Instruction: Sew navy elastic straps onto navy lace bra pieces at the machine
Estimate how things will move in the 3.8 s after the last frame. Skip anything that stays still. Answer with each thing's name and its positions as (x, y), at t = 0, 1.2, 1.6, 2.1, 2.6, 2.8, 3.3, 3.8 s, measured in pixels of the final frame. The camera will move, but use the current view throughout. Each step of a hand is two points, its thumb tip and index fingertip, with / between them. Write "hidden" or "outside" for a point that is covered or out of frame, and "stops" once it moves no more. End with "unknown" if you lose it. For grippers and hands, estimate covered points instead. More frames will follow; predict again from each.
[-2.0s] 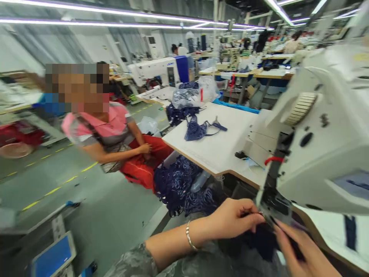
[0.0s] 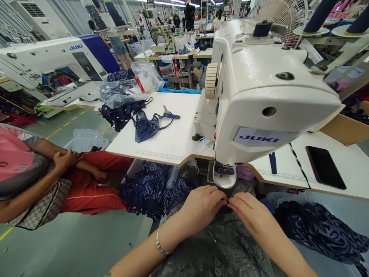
navy lace bra: (226, 206) (228, 199) (230, 202) (234, 200) (231, 178) (220, 175) (219, 173) (218, 172)
left hand: (223, 200)/(222, 201) (227, 203)/(224, 206) (229, 206)/(229, 200) (232, 203)/(231, 204) (222, 191)/(233, 182) (224, 196)/(233, 184) (226, 191)/(232, 180) (230, 187)/(230, 173)
right hand: (234, 205)/(228, 207) (231, 202)/(234, 202) (234, 204)/(238, 209) (236, 194)/(238, 196) (231, 172)/(233, 172) (231, 170)/(233, 165) (234, 162)/(231, 162) (232, 157)/(228, 153)

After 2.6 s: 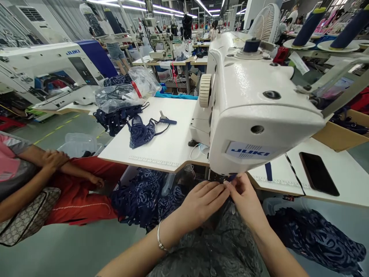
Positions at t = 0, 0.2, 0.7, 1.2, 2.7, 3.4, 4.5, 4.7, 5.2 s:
navy lace bra: (226, 189) (215, 186) (215, 183) (216, 182) (210, 186) (214, 193) (181, 203) (181, 198) (177, 198)
navy lace bra: hidden hidden hidden hidden hidden hidden (299, 229) (299, 229) (333, 236)
left hand: (217, 201)/(229, 192) (219, 206)/(229, 194) (221, 201)/(227, 189) (226, 196)/(226, 182) (228, 205)/(225, 189) (220, 211)/(214, 190) (174, 218)/(171, 213) (175, 205)/(175, 205) (214, 204)/(216, 204)
right hand: (226, 181)/(229, 180) (226, 178)/(229, 173) (230, 170)/(227, 169) (227, 165)/(224, 160) unknown

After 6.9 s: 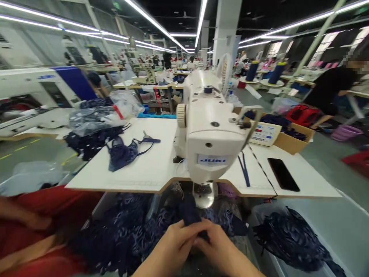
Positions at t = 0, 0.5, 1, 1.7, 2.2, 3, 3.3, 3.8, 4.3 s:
navy lace bra: (208, 219) (201, 230) (213, 215) (210, 211) stops
left hand: (195, 230)/(205, 224) (196, 222)/(205, 213) (203, 214)/(207, 200) (198, 212)/(205, 196) (197, 212)/(206, 196) (200, 213)/(206, 196) (199, 213)/(206, 196) (200, 213)/(206, 196) (197, 212)/(203, 196)
right hand: (192, 239)/(190, 224) (208, 229)/(202, 222) (212, 193)/(215, 190) (212, 187)/(211, 192) (212, 187)/(214, 197) (212, 187)/(217, 198) stops

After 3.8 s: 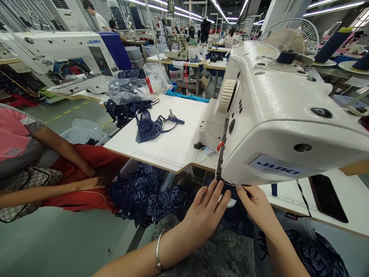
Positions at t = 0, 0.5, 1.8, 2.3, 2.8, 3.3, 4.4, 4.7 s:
navy lace bra: (236, 214) (236, 212) (233, 226) (236, 223) (234, 220) (229, 221) (238, 226) (235, 214)
left hand: (219, 208)/(229, 193) (215, 205)/(225, 191) (212, 208)/(227, 202) (212, 204)/(228, 193) (214, 203)/(228, 191) (202, 200)/(223, 189) (215, 221)/(227, 208) (236, 240)/(231, 195)
right hand: (237, 185)/(241, 200) (237, 184)/(239, 197) (232, 190)/(233, 193) (239, 182)/(241, 185) (238, 183)/(238, 185) (236, 182)/(236, 182) (258, 175)/(259, 176) (258, 181)/(263, 180)

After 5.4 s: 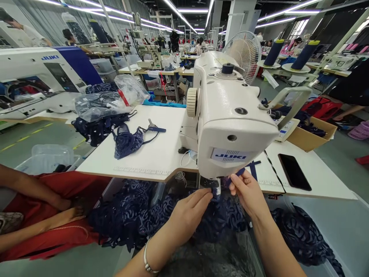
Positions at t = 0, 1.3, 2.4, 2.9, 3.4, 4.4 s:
navy lace bra: (225, 212) (222, 206) (222, 204) (226, 204) stops
navy elastic strap: (241, 172) (224, 182) hidden hidden hidden hidden
left hand: (204, 203)/(213, 196) (209, 212)/(218, 202) (211, 208)/(220, 197) (220, 202)/(219, 187) (219, 201)/(219, 185) (220, 200)/(216, 185)
right hand: (232, 174)/(232, 175) (217, 180)/(218, 176) (217, 177)/(218, 175) (213, 171)/(214, 168) (212, 171)/(213, 170) (213, 167)/(210, 165)

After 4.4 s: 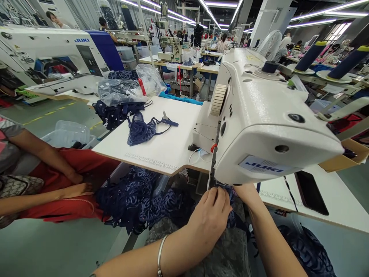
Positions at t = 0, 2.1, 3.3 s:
navy lace bra: (234, 212) (216, 211) (206, 222)
left hand: (229, 206)/(226, 189) (197, 198)/(190, 208) (199, 206)/(201, 206)
right hand: (224, 171)/(221, 168) (226, 171)/(221, 166) (235, 221)/(229, 208)

